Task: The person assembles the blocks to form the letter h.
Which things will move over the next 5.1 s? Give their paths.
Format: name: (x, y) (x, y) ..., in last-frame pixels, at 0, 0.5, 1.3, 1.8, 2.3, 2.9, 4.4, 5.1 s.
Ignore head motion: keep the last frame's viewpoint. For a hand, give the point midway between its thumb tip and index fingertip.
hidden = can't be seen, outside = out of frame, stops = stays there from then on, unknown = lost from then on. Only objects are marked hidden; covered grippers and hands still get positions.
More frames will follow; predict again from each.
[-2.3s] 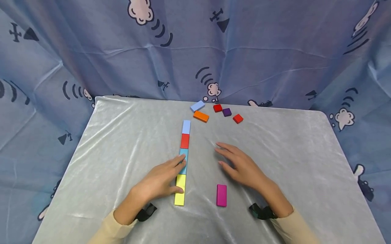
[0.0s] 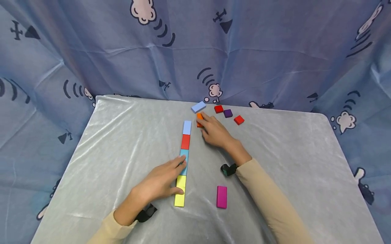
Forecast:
orange rectangular block: (200, 120) (200, 120) (201, 124) (206, 132) (210, 146) (217, 163) (222, 175) (222, 177)
right hand: (205, 124) (204, 124) (206, 126) (210, 133) (214, 146) (222, 164) (227, 175) (228, 177)

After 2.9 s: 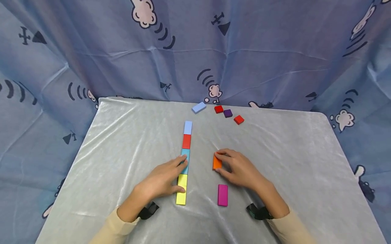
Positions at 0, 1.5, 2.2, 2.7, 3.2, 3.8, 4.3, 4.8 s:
orange rectangular block: (218, 162) (223, 174) stops
right hand: (222, 162) (227, 174) (228, 176) (229, 180) (228, 183) (227, 182) (228, 178) (235, 161)

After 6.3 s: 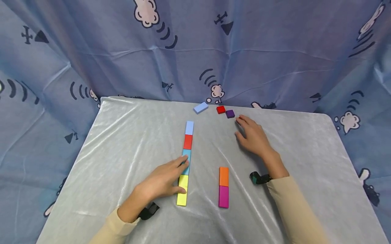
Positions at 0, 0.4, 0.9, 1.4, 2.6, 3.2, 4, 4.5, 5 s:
small red square block: (241, 123) (240, 125) (240, 127) (237, 133) (228, 149) (224, 158) (224, 161) stops
right hand: (243, 125) (245, 123) (245, 127) (243, 133) (233, 149) (229, 157) (229, 160) stops

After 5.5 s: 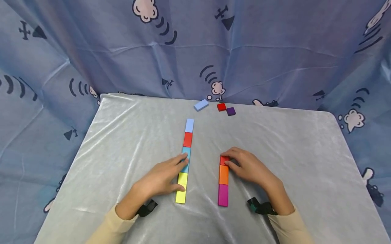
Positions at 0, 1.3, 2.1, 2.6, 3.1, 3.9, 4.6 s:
right hand: (230, 159) (230, 161) (227, 175) (227, 179) stops

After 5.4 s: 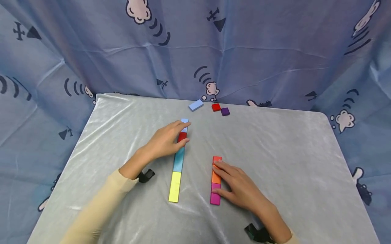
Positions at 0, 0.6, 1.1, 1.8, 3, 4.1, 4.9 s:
light blue rectangular block: (195, 105) (195, 105) (197, 106) (198, 104) (198, 108) (199, 137) (196, 146)
left hand: (196, 132) (201, 115) (206, 109) (205, 107) (204, 110) (208, 136) (205, 146)

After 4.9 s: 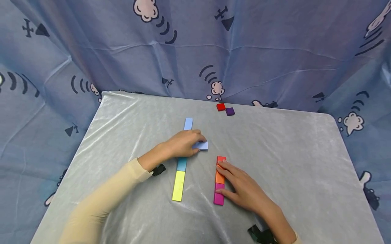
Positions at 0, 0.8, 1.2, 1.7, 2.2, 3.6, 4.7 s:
left hand: (210, 146) (208, 148) (207, 147) (208, 147) (208, 147) (223, 124) (230, 113)

